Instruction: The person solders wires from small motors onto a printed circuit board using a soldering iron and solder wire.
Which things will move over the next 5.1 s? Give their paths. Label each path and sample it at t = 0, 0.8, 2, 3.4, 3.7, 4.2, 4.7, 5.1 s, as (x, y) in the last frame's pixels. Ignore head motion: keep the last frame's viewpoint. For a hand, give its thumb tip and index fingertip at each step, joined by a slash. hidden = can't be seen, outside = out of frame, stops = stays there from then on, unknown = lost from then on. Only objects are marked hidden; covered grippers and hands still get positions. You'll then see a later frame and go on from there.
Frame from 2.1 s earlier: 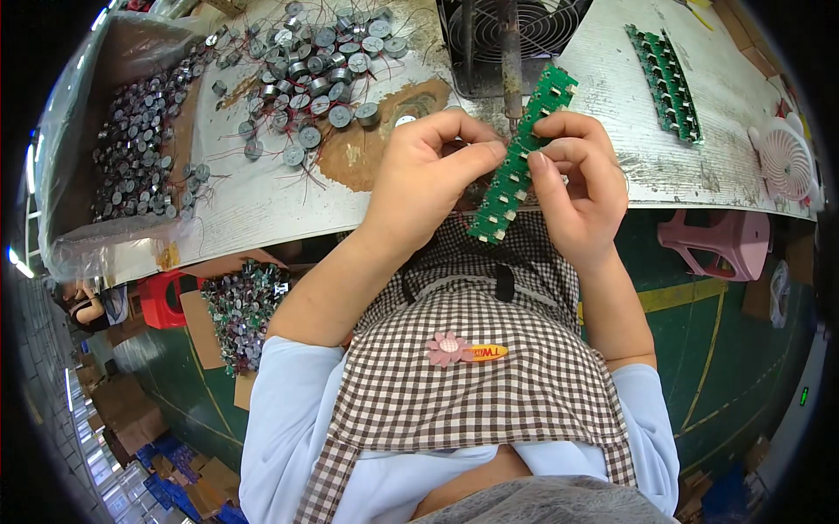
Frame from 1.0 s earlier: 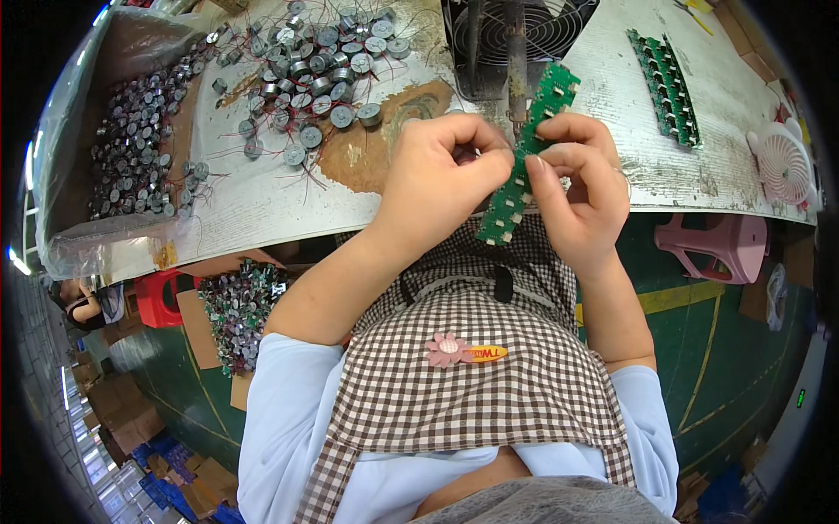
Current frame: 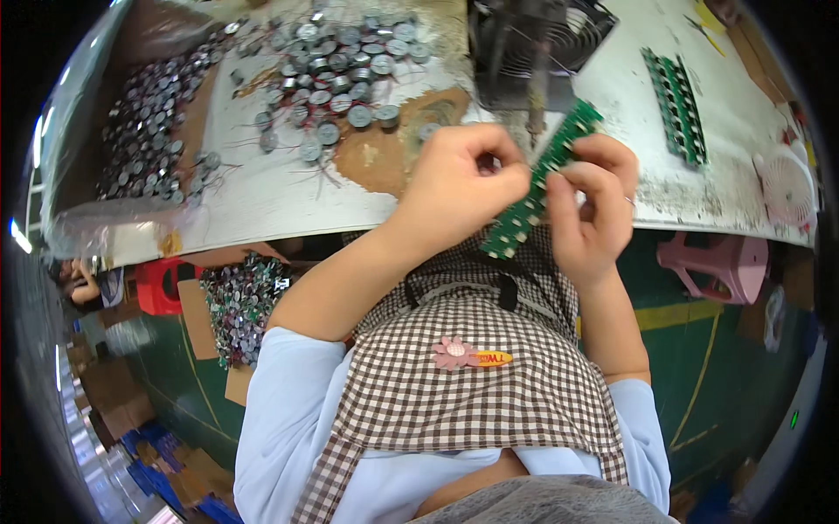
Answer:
green circuit board strip: (543, 178) (538, 176) (537, 184) (527, 189) (525, 190) (528, 184) (528, 192) (529, 183)
left hand: (522, 174)/(516, 175) (520, 165)/(514, 166) (350, 62)/(330, 33) (475, 120)/(469, 111) (495, 136)/(494, 141) (519, 151)/(511, 152) (520, 165)/(513, 163) (522, 150)/(515, 150)

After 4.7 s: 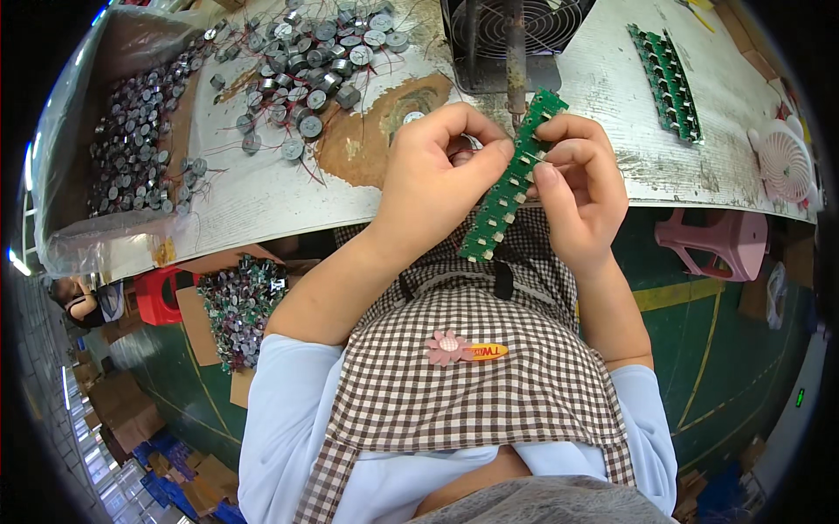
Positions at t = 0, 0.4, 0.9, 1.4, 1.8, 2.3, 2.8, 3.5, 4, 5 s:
green circuit board strip: (514, 176) (515, 166) (523, 180) (508, 187) (516, 185) (519, 183) (513, 182) (513, 184) (508, 189) (501, 192)
small round motor with wires: (346, 96) (346, 96) (346, 96) (346, 96) (346, 96) (346, 96) (346, 96) (363, 142) (380, 186) hidden
left hand: (503, 148)/(497, 147) (505, 133)/(498, 133) (513, 156)/(505, 154) (302, 18)/(293, 18) (230, 40)/(215, 43) (221, 25)/(219, 28) (241, 59)/(269, 58) (363, 144)/(366, 119) (374, 122)/(391, 124) (505, 144)/(500, 148)
right hand: (534, 161)/(546, 161) (530, 144)/(541, 141) (548, 151)/(561, 145) (563, 141)/(564, 142) (559, 149)/(572, 154) (557, 149)/(561, 150) (552, 150)/(556, 151) (552, 149)/(559, 151) (554, 146)/(558, 146) (538, 161)/(544, 158)

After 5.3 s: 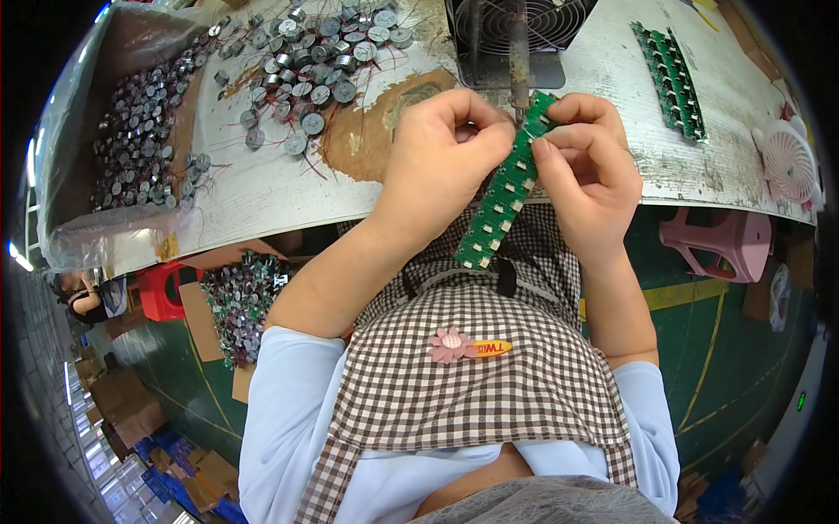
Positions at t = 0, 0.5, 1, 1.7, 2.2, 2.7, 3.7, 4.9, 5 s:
green circuit board strip: (507, 181) (500, 191) (503, 187) (497, 193) (516, 197) (518, 196) (499, 200) (493, 207) (493, 207)
solder wire: (531, 136) (525, 149) (528, 134) (521, 144) hidden hidden (533, 154) (529, 147) (528, 144)
left hand: (511, 129)/(507, 130) (502, 140)/(495, 146) (503, 134)/(496, 137) (495, 144)/(491, 144) (332, 76)/(323, 67) (318, 84)/(313, 88) (489, 142)/(481, 142) (507, 143)/(497, 144) (508, 142)/(499, 142)
right hand: (542, 145)/(546, 144) (532, 159)/(539, 158) (535, 143)/(541, 142) (526, 154)/(535, 153) (555, 145)/(561, 147) (560, 144)/(563, 146) (540, 163)/(547, 163) (540, 157)/(546, 154) (534, 154)/(542, 151)

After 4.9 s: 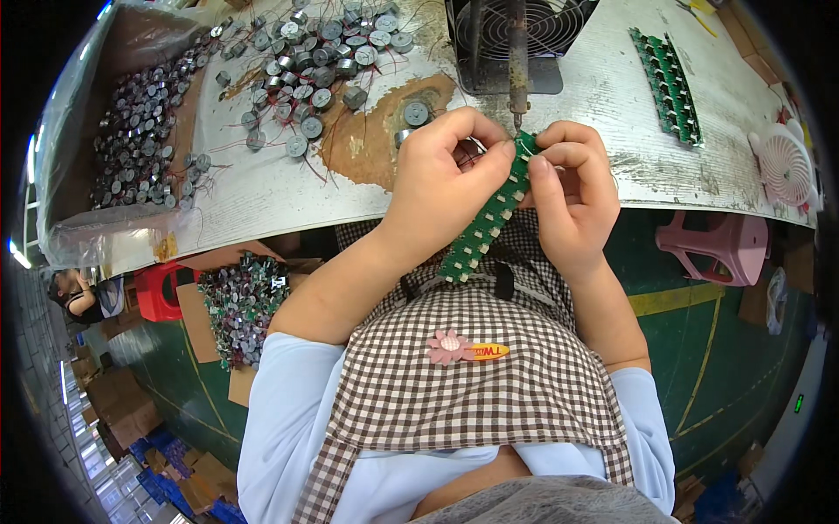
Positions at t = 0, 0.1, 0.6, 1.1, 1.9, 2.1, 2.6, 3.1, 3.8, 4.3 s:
green circuit board strip: (492, 210) (491, 209) (492, 210) (498, 206) (391, 183) (364, 184) (359, 166) (334, 160) (376, 162) (391, 191)
solder wire: (527, 151) (527, 147) (526, 145) (542, 139) (402, 237) (360, 269) (361, 229) hidden hidden hidden
left hand: (506, 147)/(496, 147) (507, 146)/(497, 146) (507, 148)/(501, 147) (394, 118)/(384, 70) (345, 162)/(369, 157) (346, 174)/(366, 175) (339, 144)/(358, 138) (334, 181)/(340, 150) (373, 175)/(409, 194) (376, 201)/(397, 218)
right hand: (538, 161)/(544, 158) (532, 158)/(540, 155) (531, 155)/(541, 153) (538, 149)/(552, 151) (425, 210)/(432, 199) (374, 239)/(388, 233) (373, 212)/(396, 214) (375, 185)/(384, 172) (411, 130)/(415, 128) (423, 208)/(426, 207)

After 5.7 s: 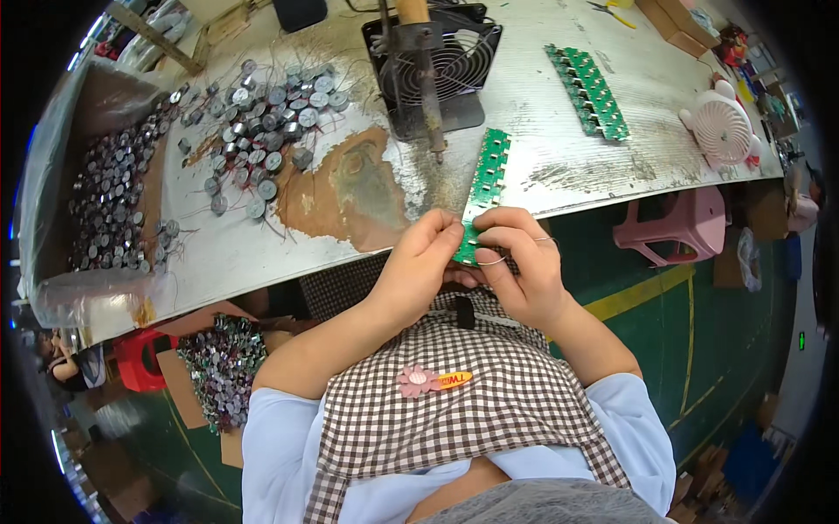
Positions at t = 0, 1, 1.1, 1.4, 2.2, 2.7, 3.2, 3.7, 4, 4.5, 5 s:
green circuit board strip: (482, 196) (485, 181) (485, 180) (498, 172) (504, 135) (495, 125) (496, 112) (498, 116) (498, 134) (495, 112) (492, 116)
solder wire: (490, 262) hidden hidden hidden (486, 194) (463, 191) (462, 178) (464, 184) (473, 204) (463, 176) (460, 179)
small round motor with wires: hidden hidden hidden hidden (387, 268) (409, 258) (416, 249) (418, 249) (419, 250) (420, 250) hidden
left hand: (458, 221)/(468, 230) (235, 161)/(222, 158) (216, 162)/(205, 155) (188, 228)/(191, 225) (393, 193)/(397, 194) (441, 193)/(435, 190) (444, 179)/(435, 175) (446, 182)/(437, 181) (447, 192)/(439, 190) (441, 174)/(433, 175) (440, 176)/(432, 177)
right hand: (480, 253)/(488, 240) (512, 216)/(505, 215) (512, 212)/(505, 211) (526, 211)/(527, 215) (487, 203)/(495, 201) (473, 196)/(484, 193) (469, 181)/(483, 181) (472, 188)/(484, 187) (481, 205)/(492, 202) (468, 181)/(483, 181) (466, 185)/(480, 186)

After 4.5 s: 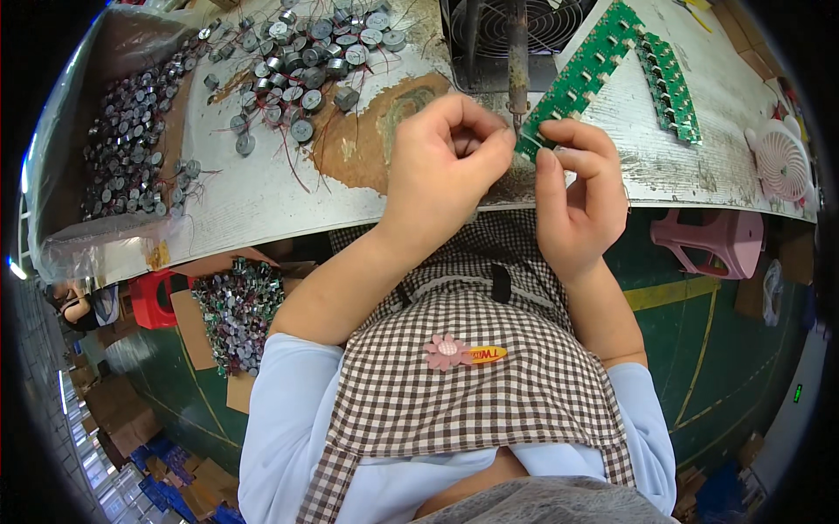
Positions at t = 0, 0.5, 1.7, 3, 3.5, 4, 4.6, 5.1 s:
green circuit board strip: (581, 80) (576, 84) (569, 85) (567, 119) (561, 106) stops
solder wire: (534, 143) (530, 146) (540, 134) (556, 147) (530, 151) stops
small round motor with wires: (471, 216) hidden (465, 210) (444, 85) stops
small round motor with wires: (346, 98) (346, 98) (346, 98) hidden (411, 225) hidden hidden hidden
left hand: (509, 136)/(499, 136) (508, 139)/(498, 138) (507, 134)/(497, 133) (295, 83)/(292, 66) (443, 147)/(447, 153) (502, 154)/(498, 153) (479, 130)/(469, 128) (501, 151)/(489, 150)
right hand: (538, 150)/(557, 154) (535, 154)/(552, 158) (546, 140)/(560, 144) (576, 148)/(570, 153) (543, 156)/(552, 159) stops

